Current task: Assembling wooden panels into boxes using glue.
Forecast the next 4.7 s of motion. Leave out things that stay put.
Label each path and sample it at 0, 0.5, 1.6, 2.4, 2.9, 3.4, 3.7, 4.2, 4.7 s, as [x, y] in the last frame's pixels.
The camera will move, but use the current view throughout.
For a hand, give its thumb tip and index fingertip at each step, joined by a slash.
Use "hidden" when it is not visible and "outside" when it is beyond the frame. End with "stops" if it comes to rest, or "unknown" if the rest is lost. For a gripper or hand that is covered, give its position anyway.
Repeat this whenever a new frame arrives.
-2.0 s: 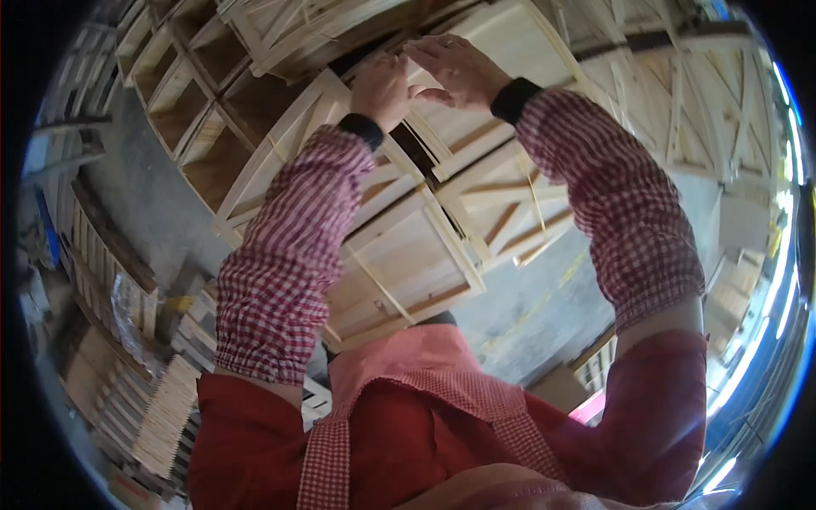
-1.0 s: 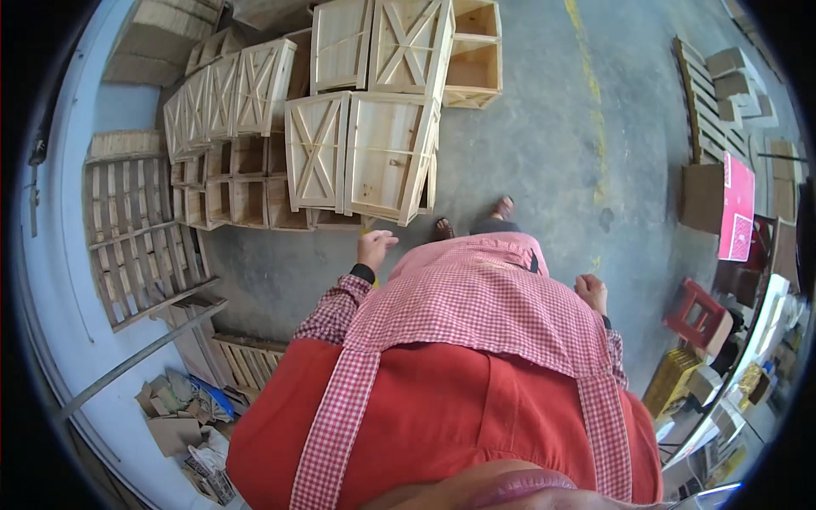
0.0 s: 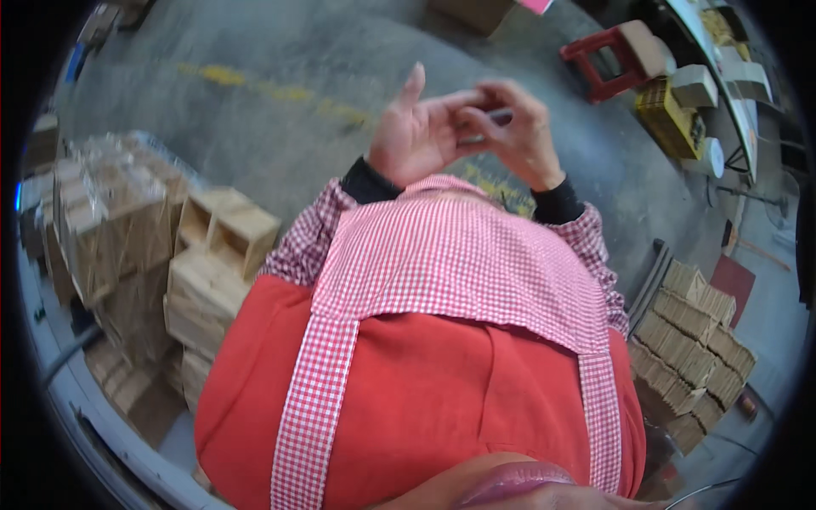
plain framed wooden panel: hidden hidden hidden hidden hidden hidden hidden [685, 17] outside
plain framed wooden panel: hidden hidden outside outside outside outside outside [692, 2] [680, 17]
left hand: [410, 66]/[493, 95] [557, 11]/[581, 53] outside outside outside outside outside [676, 10]/[683, 7] outside
right hand: [472, 111]/[481, 87] [569, 48]/[567, 42] outside [597, 62]/[592, 69] [659, 42]/[656, 46] [685, 2]/[687, 9] [687, 13]/[686, 20] [700, 25]/[696, 23] [684, 11]/[687, 10]

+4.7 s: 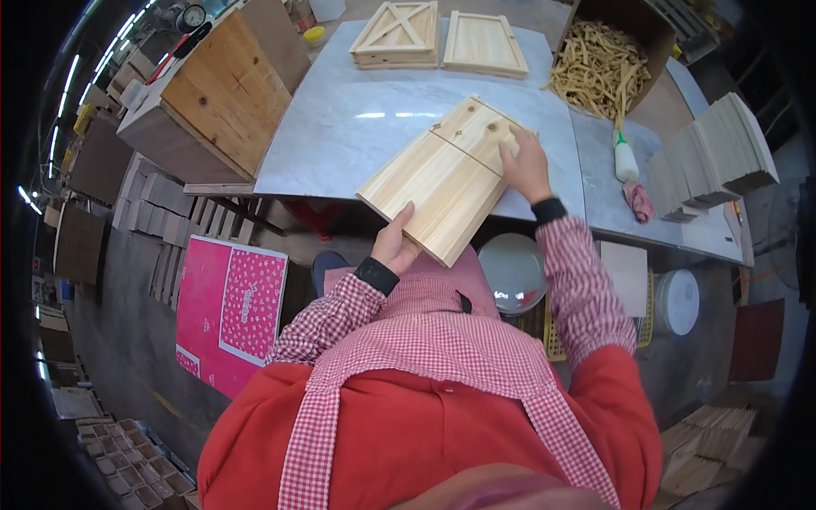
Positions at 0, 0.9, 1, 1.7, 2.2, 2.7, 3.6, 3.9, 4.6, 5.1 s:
white glue bottle with green nozzle: [625, 158] [625, 158] [625, 158] [625, 158] [625, 158] [625, 158] [625, 158] [625, 158] [541, 122] [480, 99]
pink rag: [637, 201] [637, 201] [637, 201] [633, 202] [630, 203] [532, 116] [602, 185] [645, 209] stops
plain framed wooden panel: [440, 178] [407, 188] [408, 193] [413, 195] [416, 196] [378, 215] [399, 192] [395, 195] [405, 195] [406, 195]
plain framed wooden panel: [491, 198] [490, 176] [487, 187] [484, 189] [485, 192] [448, 199] [460, 190] [460, 191] [470, 184] [469, 185]
left hand: [409, 206]/[416, 204] [378, 230]/[381, 226] [376, 231]/[377, 230] [369, 232]/[373, 230] [368, 241]/[373, 233] [345, 272]/[355, 273] [354, 245]/[367, 248] [359, 250]/[369, 247] [373, 244]/[375, 237] [376, 247]/[380, 241]
right hand: [505, 142]/[513, 130] [451, 124]/[461, 115] [450, 130]/[460, 120] [619, 169]/[638, 174] [625, 211]/[636, 204] [532, 128]/[526, 126] [611, 198]/[606, 191] [625, 176]/[637, 175] [542, 121]/[554, 119] [476, 95]/[498, 89]

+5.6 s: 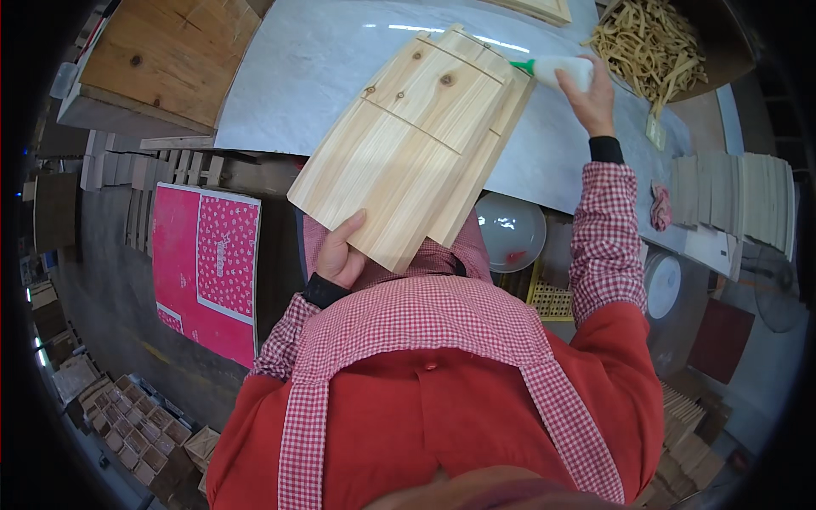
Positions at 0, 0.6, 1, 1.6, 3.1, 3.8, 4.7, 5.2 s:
white glue bottle with green nozzle: [561, 71] [476, 44] [528, 75] [426, 99] [563, 111] [520, 165] [534, 193] [594, 202]
plain framed wooden panel: [397, 150] [396, 154] [392, 156] [367, 184] [420, 160] [391, 171] [402, 103] [521, 12]
plain framed wooden panel: [481, 155] [479, 163] [476, 163] [453, 202] [482, 144] stops
right hand: [558, 72]/[578, 58] [475, 42]/[503, 30] [526, 75]/[547, 59] [421, 104]/[449, 81] [575, 109]/[577, 120] [534, 163]/[540, 155] [558, 206]/[557, 181] [620, 219]/[609, 196]

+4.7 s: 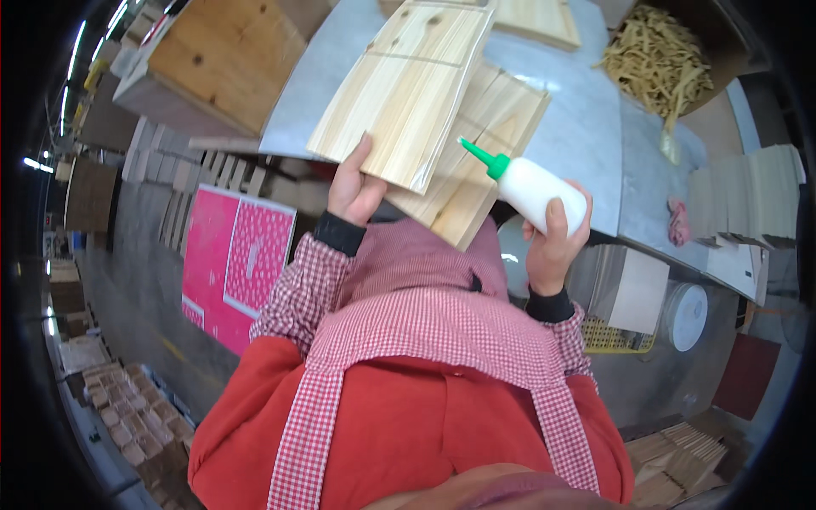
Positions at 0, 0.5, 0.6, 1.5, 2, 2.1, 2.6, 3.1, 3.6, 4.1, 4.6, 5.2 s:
white glue bottle with green nozzle: [538, 193] [602, 204] [603, 202] [575, 184] [620, 218] [618, 215] [547, 97] [522, 67] [507, 104] [503, 116] [577, 164] [598, 111]
plain framed wooden panel: [402, 92] [492, 29] [498, 21] [377, 25] [531, 1] [535, 15] [543, 35] stops
plain framed wooden panel: [478, 147] [478, 147] [478, 147] [478, 147] [478, 147] [478, 147] [478, 147] [452, 145] [446, 150] [448, 152] [458, 147] [463, 136]
left hand: [366, 139]/[379, 128] [450, 62]/[453, 59] [459, 54]/[460, 52] [360, 70]/[369, 65] [536, 13]/[542, 15] [545, 32]/[552, 41] [359, 208]/[375, 210] [401, 214]/[418, 214] [422, 194]/[435, 192] [428, 201]/[439, 195] [422, 195]/[433, 188] [408, 191]/[421, 180]
right hand: [558, 200]/[560, 182] [625, 216]/[617, 200] [627, 214]/[619, 197] [604, 197]/[594, 180] [642, 232]/[633, 219] [642, 226]/[633, 213] [554, 95]/[564, 99] [520, 64]/[543, 55] [512, 100]/[526, 99] [503, 114]/[521, 97] [582, 160]/[598, 152] [607, 105]/[612, 117]

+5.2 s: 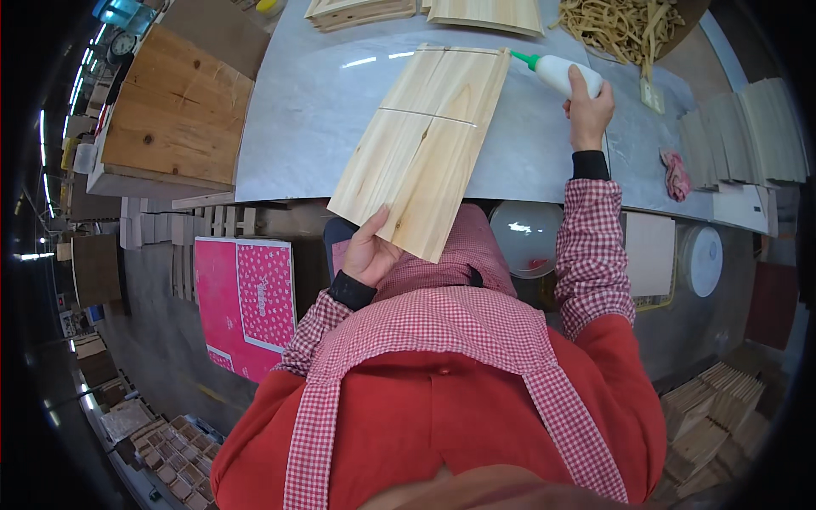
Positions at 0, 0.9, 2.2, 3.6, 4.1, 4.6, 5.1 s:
white glue bottle with green nozzle: [565, 76] [519, 197] [522, 136] [572, 139] [569, 114] [606, 114] [571, 60]
plain framed wooden panel: [421, 147] [399, 151] [404, 133] hidden [281, 154] stops
cross-braced wooden panel: [360, 6] [360, 6] [360, 6] [360, 6] outside [287, 22] [427, 220]
cross-braced wooden panel: hidden hidden hidden hidden hidden outside [462, 145]
left hand: [384, 210]/[397, 193] [373, 178]/[387, 161] [377, 188]/[388, 172] [406, 10]/[412, 4] [357, 36]/[368, 10] outside [413, 185]/[425, 171]
right hand: [573, 69]/[582, 78] [527, 188]/[538, 173] [530, 128]/[542, 124] [598, 137]/[586, 132] [593, 114]/[574, 128] [633, 121]/[604, 121] [596, 66]/[586, 57]

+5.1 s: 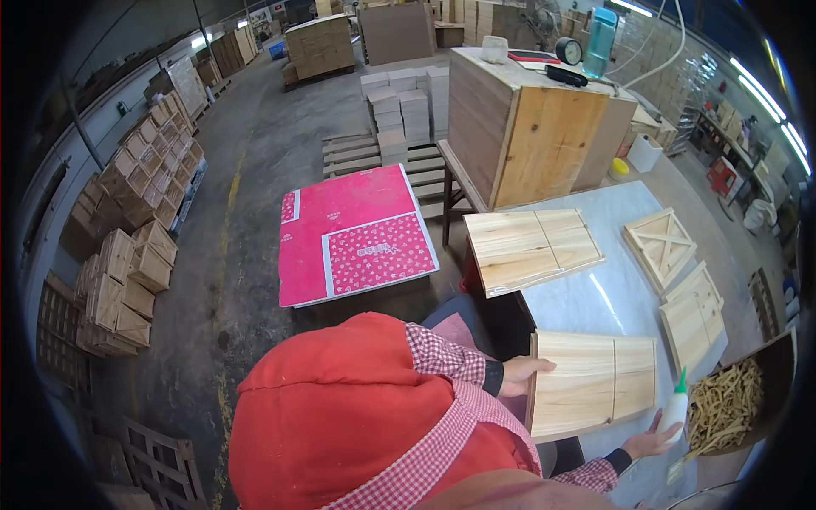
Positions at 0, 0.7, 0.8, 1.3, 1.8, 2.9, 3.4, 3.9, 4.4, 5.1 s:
white glue bottle with green nozzle: [675, 412] [666, 379] [664, 377] [664, 398] [658, 380] [652, 359] [654, 412] [613, 360] [610, 424] [637, 438]
cross-braced wooden panel: [532, 386] [570, 433] [573, 433] [590, 417] [589, 421] hidden [591, 417] [571, 422] [570, 422] [582, 412]
cross-braced wooden panel: [593, 382] [575, 382] [575, 379] [558, 366] [558, 366] hidden [565, 362] [560, 361] [562, 359] [568, 359]
left hand: [554, 365]/[559, 366] [535, 373]/[533, 377] [528, 368]/[527, 370] [509, 365]/[507, 365] [512, 372]/[509, 367] unknown
right hand: [680, 426]/[680, 418] [676, 380]/[674, 381] [676, 381]/[675, 380] [672, 403]/[668, 402] [663, 378]/[674, 384] [657, 357]/[668, 366] [659, 409]/[670, 415] [618, 358]/[630, 364] [613, 423]/[629, 426] [643, 446]/[637, 447]

